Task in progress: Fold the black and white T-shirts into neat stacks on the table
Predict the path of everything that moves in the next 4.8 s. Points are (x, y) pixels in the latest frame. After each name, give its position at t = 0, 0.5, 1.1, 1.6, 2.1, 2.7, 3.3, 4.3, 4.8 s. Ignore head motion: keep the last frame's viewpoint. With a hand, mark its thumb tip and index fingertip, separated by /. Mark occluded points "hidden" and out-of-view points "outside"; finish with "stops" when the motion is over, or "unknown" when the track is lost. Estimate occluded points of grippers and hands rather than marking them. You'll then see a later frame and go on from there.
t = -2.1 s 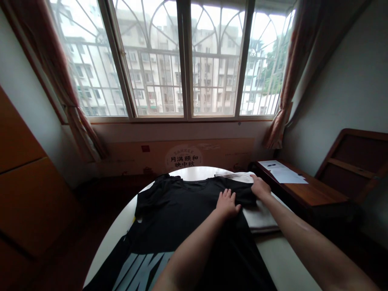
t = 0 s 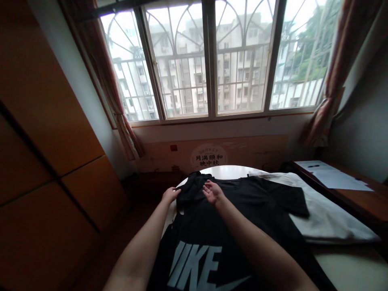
black Nike T-shirt: (233, 247) (241, 241) (241, 241) (242, 239) (243, 240) (243, 240) (229, 244) (235, 240) (235, 240)
left hand: (180, 187)/(176, 189) (173, 178)/(172, 179) (180, 191)/(180, 190) (190, 181)/(190, 177) (192, 207)/(195, 191) (188, 206)/(196, 205) (209, 189)/(203, 180) (212, 197)/(208, 187) (211, 195)/(208, 186)
right hand: (206, 184)/(206, 178) (208, 184)/(207, 181) (209, 182)/(206, 179) (209, 182)/(203, 182) (209, 183)/(202, 179) (220, 184)/(211, 178) (246, 175)/(242, 171) (283, 139)/(279, 130) (296, 181)/(299, 176)

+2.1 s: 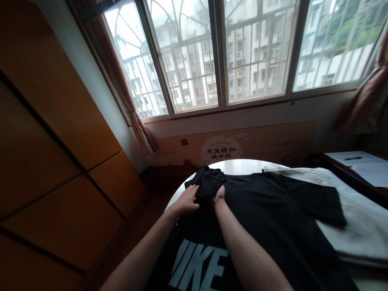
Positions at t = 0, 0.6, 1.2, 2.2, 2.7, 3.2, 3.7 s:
black Nike T-shirt: (255, 242) (255, 242) (240, 243) (246, 240) (246, 240) (242, 236) (236, 234)
left hand: (198, 204)/(202, 187) (195, 203)/(202, 202) (218, 185)/(211, 175) (221, 194)/(217, 183) (220, 192)/(216, 181) (228, 181)/(225, 173) (293, 191)/(280, 175)
right hand: (217, 179)/(209, 175) (229, 180)/(219, 174) (260, 171)/(255, 166) (310, 127)/(305, 114) (326, 179)/(331, 172) (320, 187)/(322, 186) (321, 184)/(325, 185)

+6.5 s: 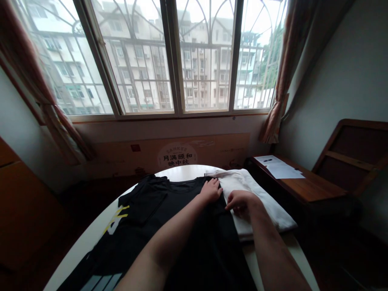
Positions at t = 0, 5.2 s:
black Nike T-shirt: (182, 259) outside
right hand: (226, 211)/(230, 209) outside/(204, 282)

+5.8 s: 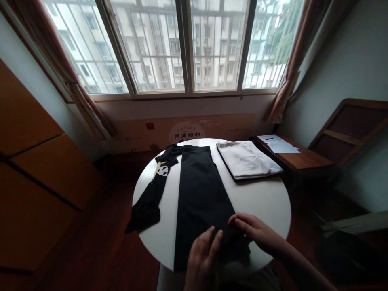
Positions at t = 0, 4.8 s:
right hand: (234, 220)/(229, 226) (200, 152)/(202, 148)

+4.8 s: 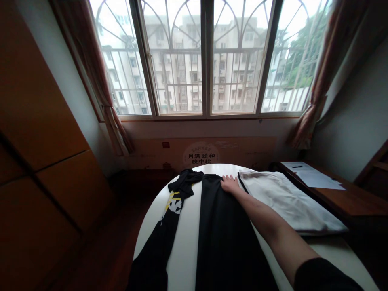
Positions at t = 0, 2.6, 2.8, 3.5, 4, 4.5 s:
black Nike T-shirt: (229, 251) hidden outside outside (243, 268) (243, 268)
right hand: (221, 181)/(223, 175) outside (283, 250)/(272, 241) (243, 227)/(239, 209) (229, 230)/(228, 213) outside/(238, 261)

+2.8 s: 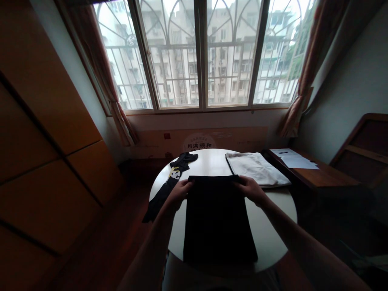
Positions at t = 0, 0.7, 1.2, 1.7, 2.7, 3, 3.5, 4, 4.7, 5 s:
black Nike T-shirt: (218, 217) (214, 208) (213, 197) (213, 197) (213, 197) (209, 194) (211, 193) (236, 192) (248, 143) (249, 165)
left hand: (197, 180)/(198, 186) (200, 184)/(198, 177) (209, 190)/(206, 182) (212, 212)/(208, 198) (185, 223)/(194, 221) (184, 216)/(189, 216) (188, 212)/(194, 208) (215, 162)/(216, 164) (236, 149)/(239, 148) (237, 181)/(244, 177)
right hand: (232, 183)/(230, 183) (220, 184)/(219, 175) (211, 188)/(212, 179) (217, 219)/(214, 202) (208, 237)/(200, 211) (232, 227)/(214, 208) (235, 221)/(230, 216) (265, 163)/(264, 164) (269, 146)/(268, 145) (276, 179)/(269, 176)

